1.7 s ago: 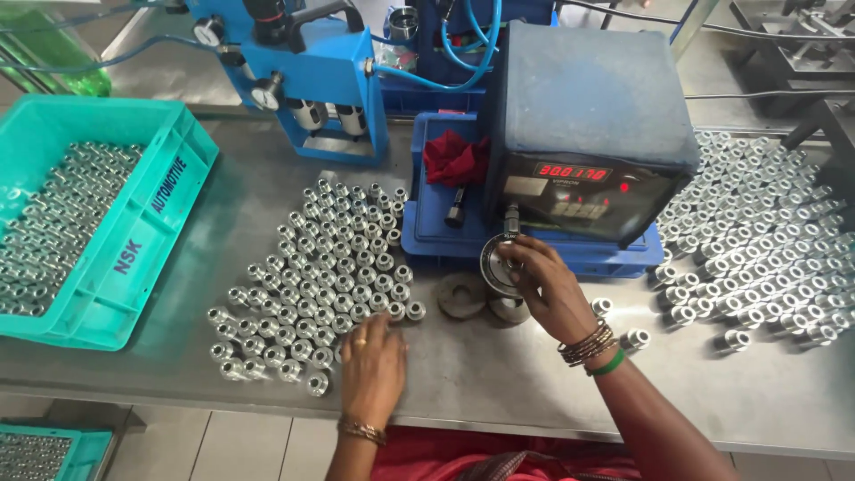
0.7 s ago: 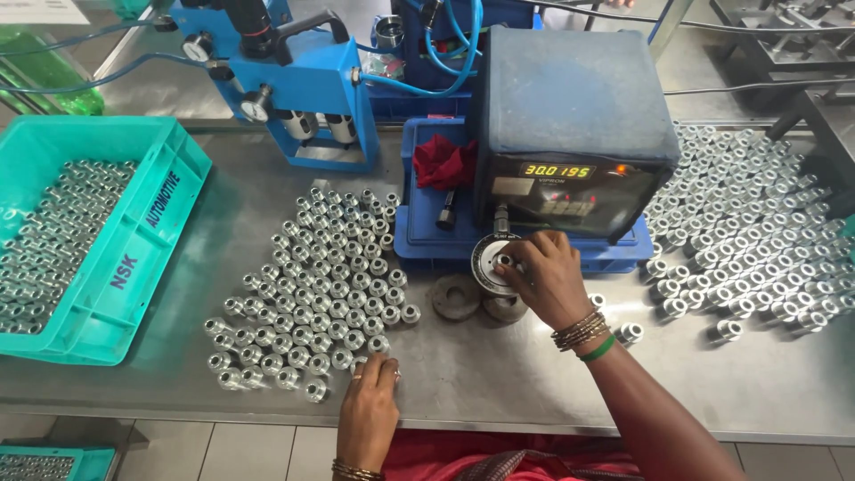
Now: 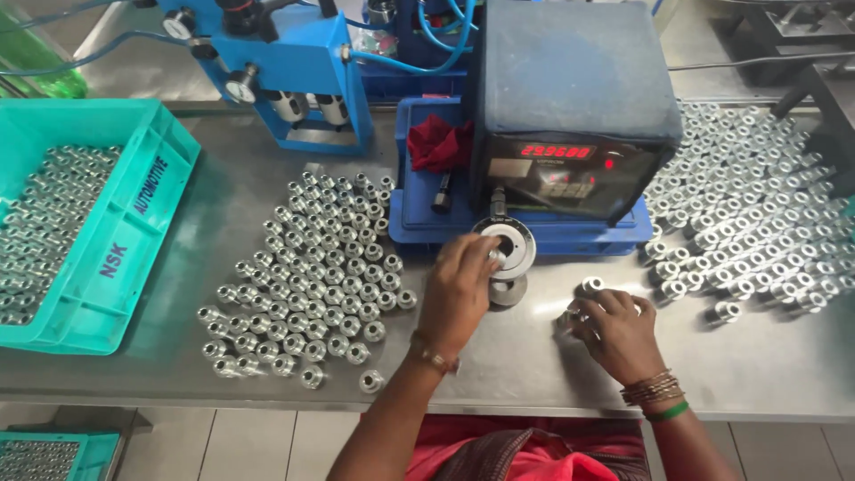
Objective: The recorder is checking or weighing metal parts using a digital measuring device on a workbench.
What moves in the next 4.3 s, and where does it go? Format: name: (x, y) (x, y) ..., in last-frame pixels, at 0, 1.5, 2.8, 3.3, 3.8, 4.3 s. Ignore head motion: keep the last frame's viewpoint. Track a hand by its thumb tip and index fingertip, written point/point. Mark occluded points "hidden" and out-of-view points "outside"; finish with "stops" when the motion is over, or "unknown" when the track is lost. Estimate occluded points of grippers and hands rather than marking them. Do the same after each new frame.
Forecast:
steel bushing: (496, 258) (503, 248) (556, 313) (634, 298) hidden hidden
steel bushing: (371, 382) (388, 378) (510, 243) (514, 246) (501, 250) (504, 250)
left hand: (491, 262)/(491, 241) (388, 384)/(385, 363) (518, 254)/(520, 236) (519, 253)/(521, 233) (443, 297)/(435, 279) (386, 348)/(387, 330)
right hand: (569, 330)/(573, 308) (505, 257)/(505, 240) (550, 331)/(555, 297) (616, 310)/(636, 293) (584, 282)/(598, 253) (508, 257)/(505, 240)

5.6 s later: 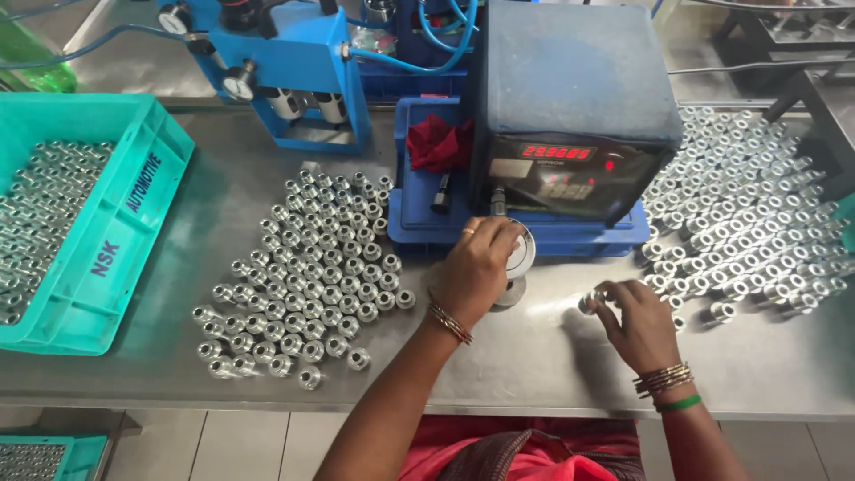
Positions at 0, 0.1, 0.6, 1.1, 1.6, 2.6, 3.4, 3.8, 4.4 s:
steel bushing: (512, 242) (513, 244) (502, 246) (499, 249) (500, 245) (494, 244) (562, 328) stops
steel bushing: (405, 298) (405, 298) (405, 298) (405, 298) (405, 298) (428, 315) (499, 255) (507, 247) (494, 243)
left hand: (517, 245)/(521, 229) (515, 243)/(522, 227) (489, 326)/(498, 290) (375, 366)/(365, 353) (382, 331)/(381, 309) (432, 318)/(413, 303) (508, 260)/(503, 230) (503, 253)/(519, 230) (428, 360)/(413, 335)
right hand: (593, 302)/(602, 288) (595, 314)/(607, 305) (551, 274)/(555, 250) (506, 259)/(499, 238) (496, 253)/(499, 238) (493, 251)/(504, 234) (579, 321)/(587, 302) (577, 314)/(581, 293) (496, 253)/(491, 232)

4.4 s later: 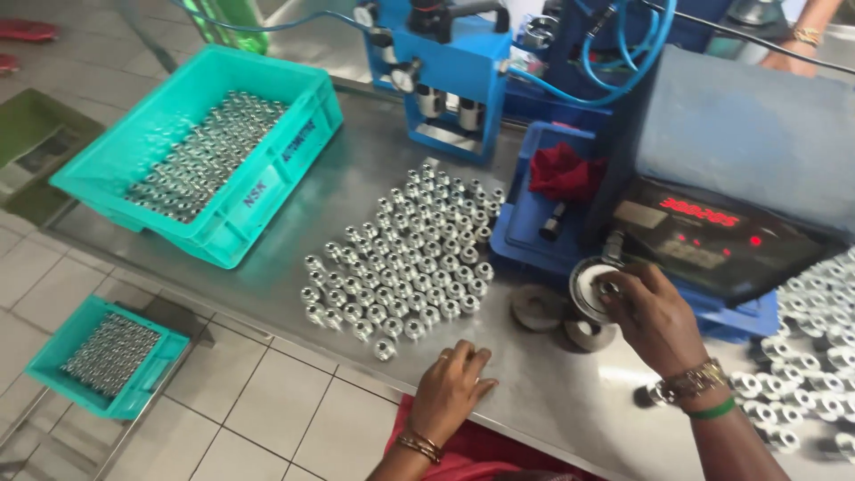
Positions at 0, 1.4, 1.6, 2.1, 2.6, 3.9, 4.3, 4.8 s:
steel bushing: (605, 289) (639, 280) (599, 379) (676, 406) hidden hidden (691, 404) hidden
steel bushing: hidden (495, 390) (512, 373) (625, 298) (606, 301) (631, 299) (670, 425) (695, 428)
steel bushing: hidden hidden hidden hidden hidden (560, 305) (627, 298) (617, 294)
left hand: (499, 380)/(491, 351) (500, 404)/(509, 389) (514, 399)/(523, 379) (628, 314)/(633, 285) (559, 345)/(550, 291) (577, 319)/(562, 292) (630, 314)/(636, 288) (579, 313)/(574, 288)
right hand: (602, 299)/(603, 278) (649, 298)/(663, 275) (625, 387)/(622, 359) (686, 401)/(696, 379) (652, 380)/(660, 353) (624, 301)/(637, 287) (649, 428)/(657, 414) (650, 362)/(657, 342)

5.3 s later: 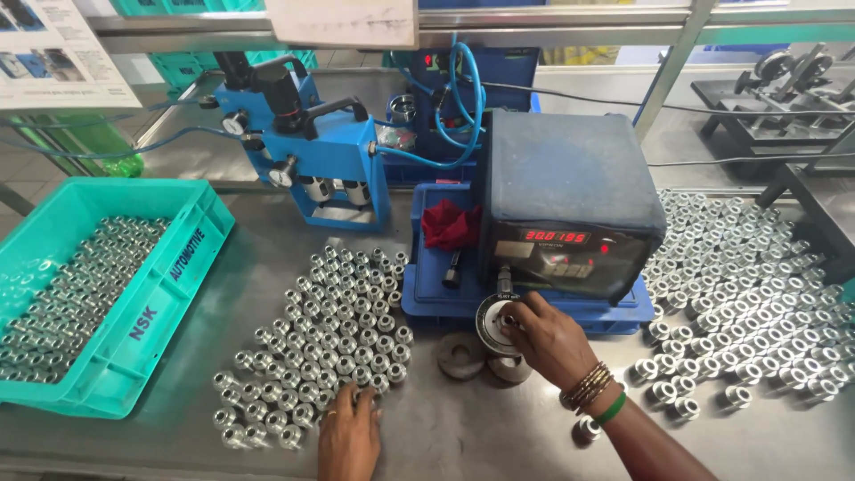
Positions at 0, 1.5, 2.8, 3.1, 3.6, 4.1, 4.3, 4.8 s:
steel bushing: (508, 322) (586, 384) (568, 406) stops
steel bushing: (363, 397) (521, 316) (517, 316) (513, 316) (505, 324) (508, 319) (513, 315) (526, 357)
steel bushing: hidden (362, 438) (362, 438) (362, 438) (381, 434) (397, 431) (412, 428) (468, 349)
left hand: (379, 414)/(370, 385) (526, 317)/(527, 301) (521, 317)/(523, 303) (512, 328)/(522, 312) (381, 428)/(369, 413) (400, 439)/(398, 417) (412, 436)/(410, 417) (462, 361)/(458, 342)
right hand: (503, 328)/(506, 314) (575, 407)/(573, 389) (557, 413)/(556, 393) (553, 414)/(552, 392) (520, 351)/(519, 323) (513, 327)/(514, 307) (511, 329)/(512, 307) (534, 359)/(536, 335)

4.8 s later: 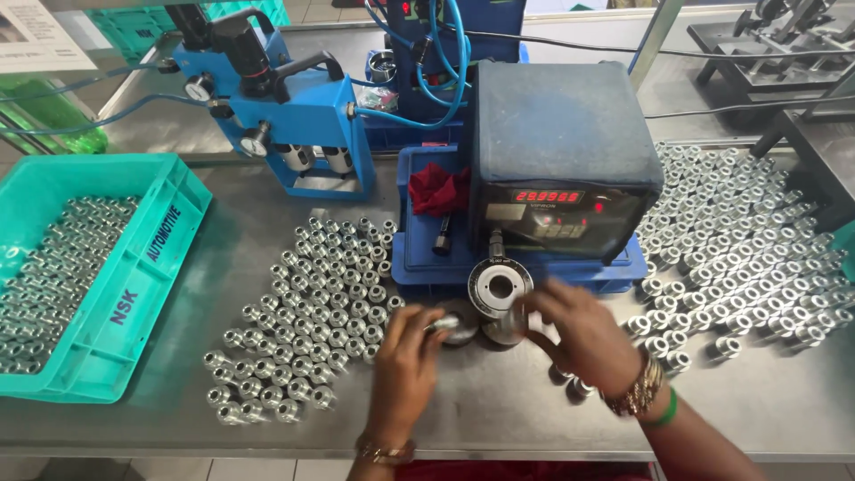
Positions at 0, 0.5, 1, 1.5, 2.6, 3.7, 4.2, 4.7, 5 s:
steel bushing: (508, 325) (564, 368) hidden hidden hidden (562, 362) hidden hidden hidden
steel bushing: (445, 323) (503, 285) (504, 284) (506, 275) (493, 286) (597, 316) stops
steel bushing: hidden hidden hidden hidden (381, 387) (502, 284) (488, 288) stops
steel bushing: hidden hidden hidden hidden hidden hidden hidden (390, 356) (397, 383)
left hand: (441, 333)/(436, 313) (509, 289)/(505, 268) (510, 290)/(507, 271) (497, 288)/(506, 268) (379, 391)/(379, 372) (505, 287)/(504, 264) (426, 335)/(417, 317) (394, 361)/(385, 342) (405, 381)/(395, 368)
right hand: (516, 327)/(517, 302) (545, 364)/(546, 350) (539, 367)/(536, 349) (538, 361)/(537, 346) (491, 295)/(494, 277) (595, 307)/(607, 291) (494, 303)/(491, 277) (486, 297)/(497, 282) (487, 294)/(499, 279)

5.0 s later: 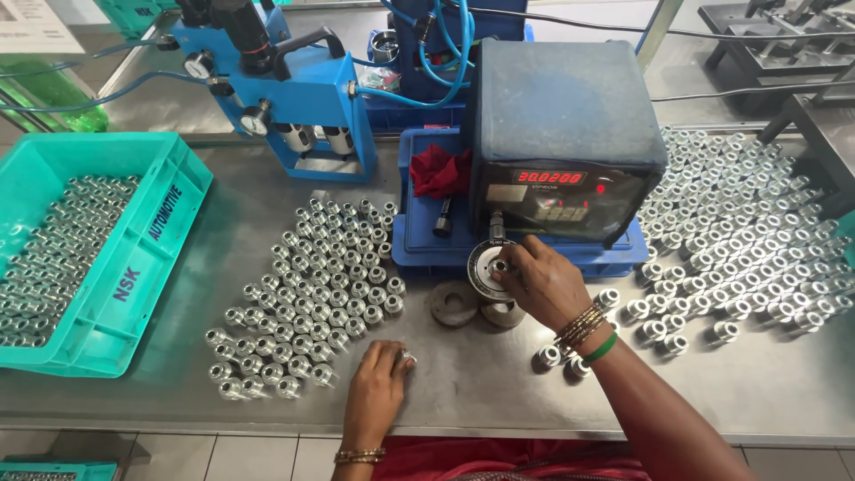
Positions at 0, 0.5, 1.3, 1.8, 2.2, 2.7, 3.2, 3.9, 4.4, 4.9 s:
steel bushing: (498, 267) (564, 247) (590, 283) (604, 302) (604, 302) hidden hidden hidden hidden hidden
steel bushing: (405, 361) (489, 275) (502, 271) (497, 271) (498, 268) (564, 276) (567, 303) (553, 307) stops
steel bushing: hidden hidden hidden hidden hidden (391, 331) (485, 279) (495, 261) (491, 262) (493, 274)
left hand: (412, 359)/(403, 346) (493, 281)/(483, 264) (501, 277)/(494, 253) (402, 348)/(389, 324) (405, 316)/(393, 294) (395, 334)/(384, 316) (493, 281)/(479, 268) (504, 264)/(495, 246) (502, 263)/(494, 251) (490, 296)/(481, 268)
right hand: (495, 274)/(507, 259) (562, 263)/(567, 238) (546, 285)/(554, 272) (496, 280)/(497, 263) (491, 279)/(500, 265) (559, 277)/(568, 259) (577, 303)/(579, 276) (540, 322)/(545, 303) (547, 319)/(554, 303) (540, 310)/(545, 290)

